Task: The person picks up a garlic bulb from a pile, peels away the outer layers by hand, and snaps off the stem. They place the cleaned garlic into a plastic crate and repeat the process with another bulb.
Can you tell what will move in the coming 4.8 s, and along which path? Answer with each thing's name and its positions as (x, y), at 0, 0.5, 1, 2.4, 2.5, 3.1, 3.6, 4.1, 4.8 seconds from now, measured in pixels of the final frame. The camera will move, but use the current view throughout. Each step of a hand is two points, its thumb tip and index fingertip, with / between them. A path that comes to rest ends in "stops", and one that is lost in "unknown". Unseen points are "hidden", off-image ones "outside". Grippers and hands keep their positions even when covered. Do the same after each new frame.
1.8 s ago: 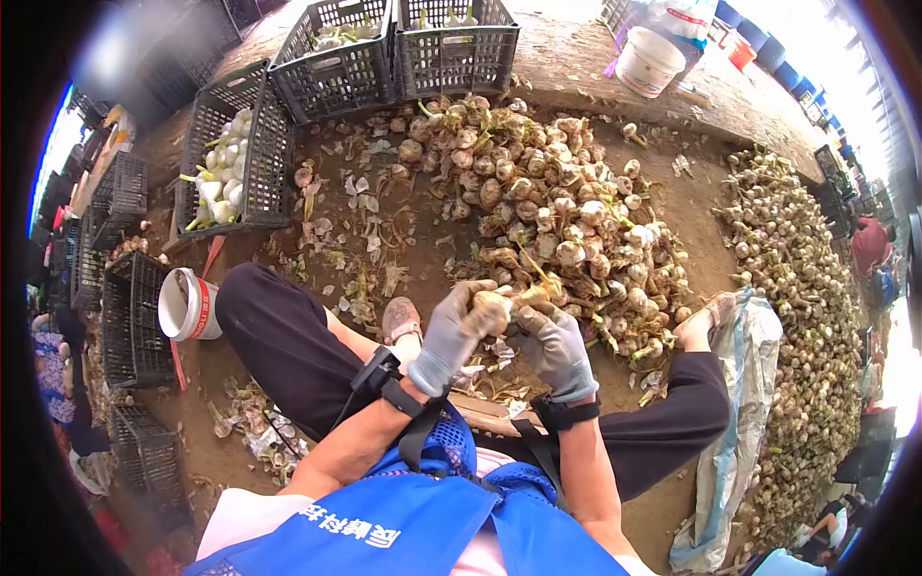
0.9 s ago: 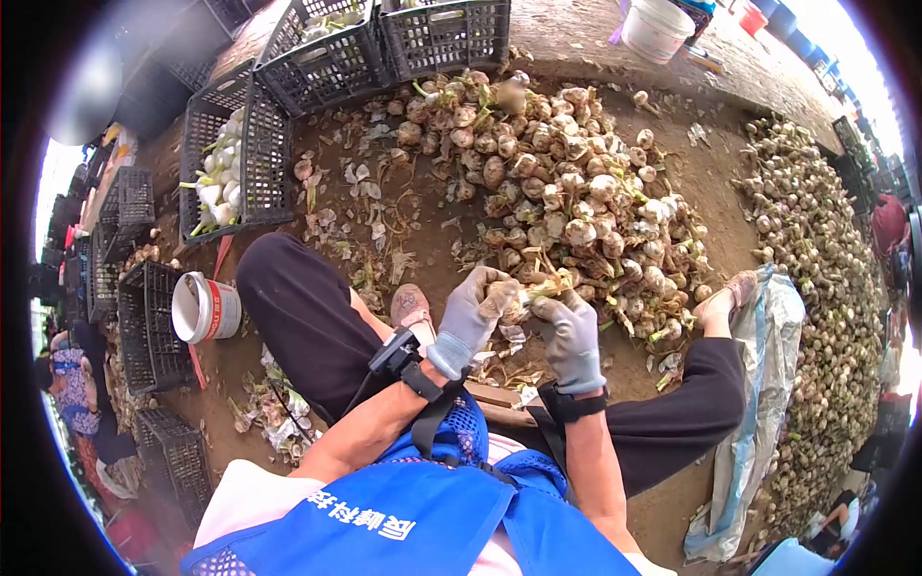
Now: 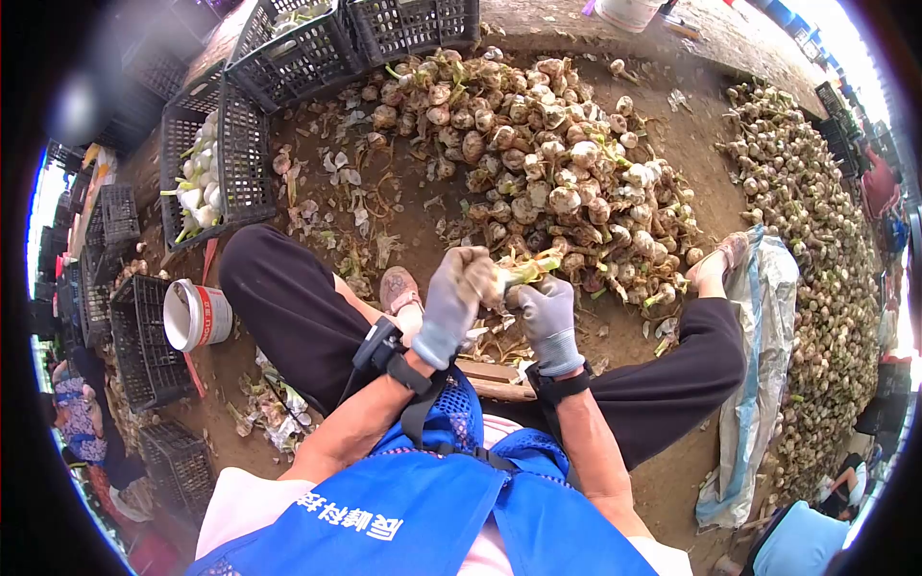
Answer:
garlic bulb with green stem: (487, 281) (493, 290) (481, 292) (501, 297) (494, 293) (491, 288) (393, 223) (177, 174) (177, 174)
garlic bulb with green stem: (563, 200) (563, 200) (563, 200) (563, 200) (563, 200) (563, 200) (573, 203) (581, 205) (507, 273)
left hand: (484, 268)/(483, 255) (474, 262)/(495, 280) (462, 260)/(494, 277) (488, 264)/(504, 271) (472, 254)/(495, 266) (482, 255)/(493, 259) (344, 199)/(368, 189) (390, 225)/(412, 224) (507, 265)/(514, 254)
right hand: (515, 289)/(505, 284) (524, 303)/(517, 291) (524, 315)/(514, 309) (523, 306)/(522, 291) (518, 321)/(511, 301) (505, 302)/(512, 289) (553, 217)/(565, 194) (558, 214)/(573, 191) (529, 274)/(528, 263)

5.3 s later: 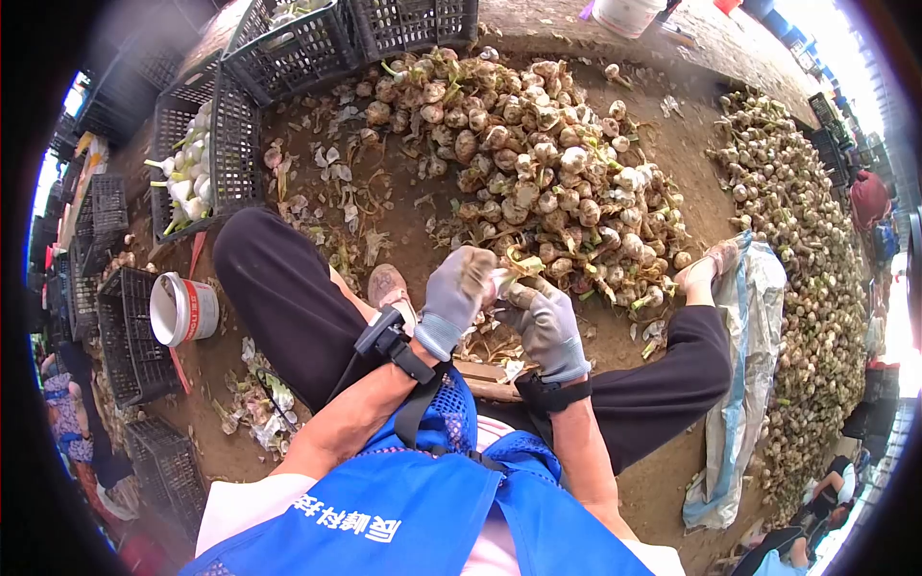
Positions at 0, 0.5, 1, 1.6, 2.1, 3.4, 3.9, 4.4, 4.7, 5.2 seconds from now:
garlic bulb with green stem: (490, 284) (482, 300) (490, 285) (488, 295) (478, 265) (403, 249) hidden hidden hidden hidden
garlic bulb with green stem: (573, 158) (573, 158) (573, 158) (573, 158) (573, 158) (573, 158) (570, 167) (572, 207) (517, 271) (496, 269)
left hand: (489, 257)/(493, 263) (462, 252)/(486, 272) (479, 252)/(488, 248) (472, 262)/(489, 266) (454, 252)/(468, 254) (385, 234)/(403, 237) (333, 166)/(353, 165) (479, 238)/(499, 249) (511, 254)/(527, 242) (493, 257)/(497, 244)
right hand: (522, 287)/(508, 284) (512, 300)/(502, 295) (516, 295)/(505, 280) (482, 326)/(475, 318) (500, 290)/(509, 256) (482, 343)/(482, 339) (567, 180)/(579, 167) (575, 204)/(582, 188) (558, 264)/(552, 254) (523, 273)/(514, 267)

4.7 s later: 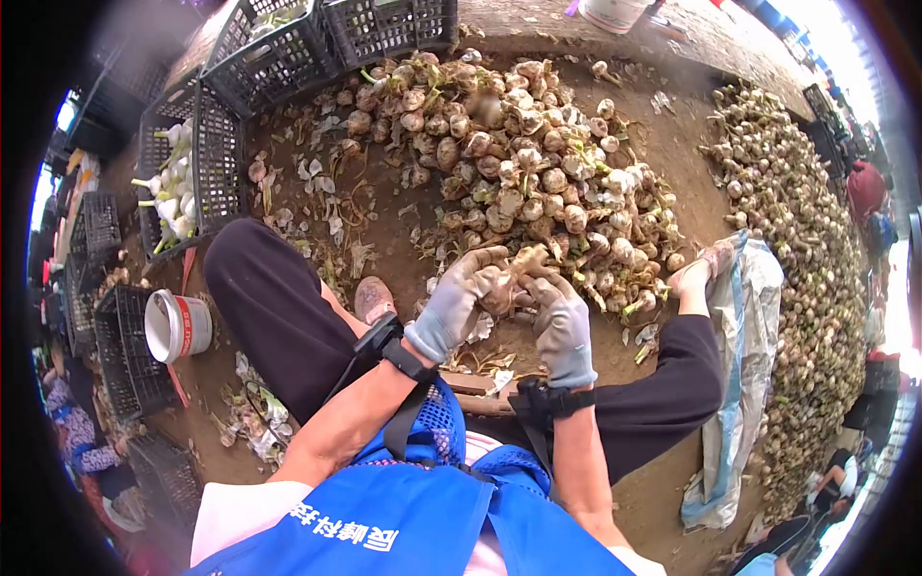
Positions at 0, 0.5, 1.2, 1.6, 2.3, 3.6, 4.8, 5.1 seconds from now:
garlic bulb with green stem: (497, 288) (475, 287) (459, 298) (470, 286) (461, 293) (474, 293) (473, 301) (473, 315)
left hand: (489, 272)/(506, 257) (470, 276)/(475, 261) (430, 262)/(466, 285) (446, 266)/(469, 269) (452, 269)/(474, 276) (471, 278)/(476, 273) (487, 285)/(467, 281) (482, 293)/(477, 295)
right hand: (538, 281)/(533, 270) (502, 292)/(493, 285) (491, 308)/(483, 290) (501, 306)/(493, 289) (513, 306)/(518, 292) (482, 306)/(498, 279) (486, 309)/(483, 298) (489, 317)/(487, 294)

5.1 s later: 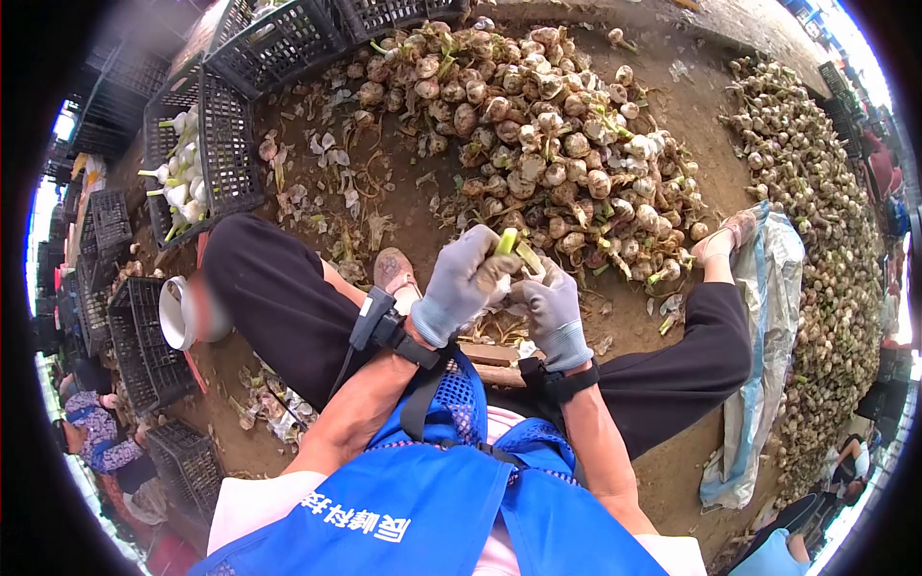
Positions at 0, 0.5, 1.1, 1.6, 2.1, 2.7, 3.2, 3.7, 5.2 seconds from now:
garlic bulb with green stem: (498, 281) (493, 261) (482, 261) (488, 264) (488, 259) (477, 261) (452, 248) (242, 135) hidden
left hand: (509, 257)/(504, 259) (481, 222)/(502, 230) (470, 215)/(498, 228) (481, 224)/(492, 228) (495, 240)/(494, 240) (480, 224)/(493, 243) (407, 198)/(440, 226) (235, 148)/(249, 135) (506, 250)/(509, 241)
right hand: (515, 283)/(513, 259) (506, 282)/(513, 279) (536, 283)/(526, 262) (519, 271)/(513, 260) (508, 271)/(506, 273) (497, 287)/(496, 288) (486, 309)/(489, 304) (560, 248)/(561, 241) (539, 264)/(530, 256)

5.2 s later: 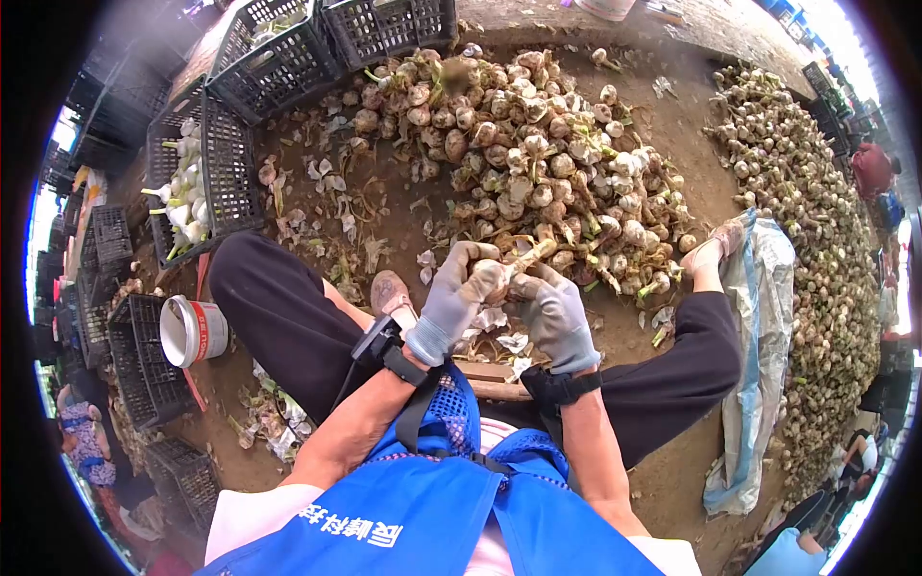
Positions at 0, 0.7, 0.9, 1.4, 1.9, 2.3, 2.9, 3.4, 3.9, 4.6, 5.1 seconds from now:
garlic bulb with long green stem: (491, 278) (488, 273) (479, 284) (493, 295) (480, 285) (481, 287) (489, 290) (485, 286) (477, 272) (476, 281) (449, 291)
left hand: (492, 266)/(496, 258) (473, 252)/(498, 256) (462, 253)/(499, 279) (484, 268)/(495, 271) (460, 254)/(486, 254) (481, 261)/(492, 261) (477, 263)/(488, 257) (472, 258)/(491, 260) (459, 250)/(481, 248) (464, 252)/(477, 254) (427, 265)/(441, 269)
right hand: (525, 279)/(516, 272) (520, 281)/(509, 268) (513, 287)/(504, 275) (536, 295)/(525, 279) (522, 299)/(526, 286) (502, 277)/(498, 273) (522, 285)/(516, 267) (530, 276)/(526, 265) (500, 296)/(505, 286) (496, 297)/(494, 288) (464, 304)/(471, 303)

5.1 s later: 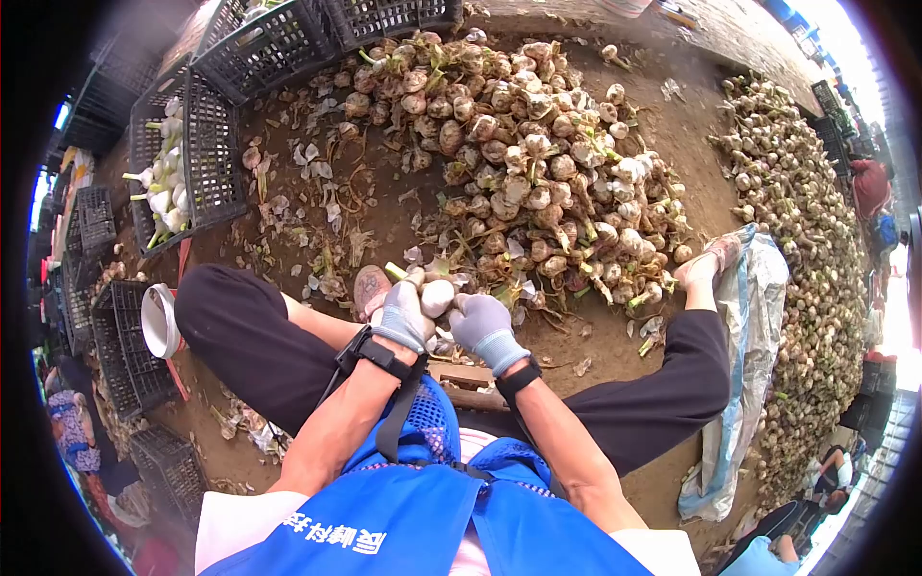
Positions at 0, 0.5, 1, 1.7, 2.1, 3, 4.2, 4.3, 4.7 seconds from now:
garlic bulb with long green stem: (436, 297) (215, 183) hidden hidden hidden hidden hidden hidden hidden
garlic bulb with short stem: hidden hidden hidden (635, 250) (528, 301) (489, 290) (477, 285) (476, 293) (468, 285)
left hand: (414, 267)/(430, 273) (194, 182)/(206, 169) (424, 259)/(451, 265) (467, 270)/(483, 281) (511, 286)/(527, 275) (487, 270)/(494, 263) (466, 259)/(480, 265) (480, 274)/(484, 269) (475, 294)/(492, 284)
right hand: (452, 313)/(459, 311) (587, 252)/(601, 260) (611, 257)/(613, 256) (617, 259)/(620, 264) (560, 286)/(552, 271) (520, 288)/(511, 283) (501, 306)/(490, 298) (492, 308)/(482, 302) (519, 294)/(523, 294)

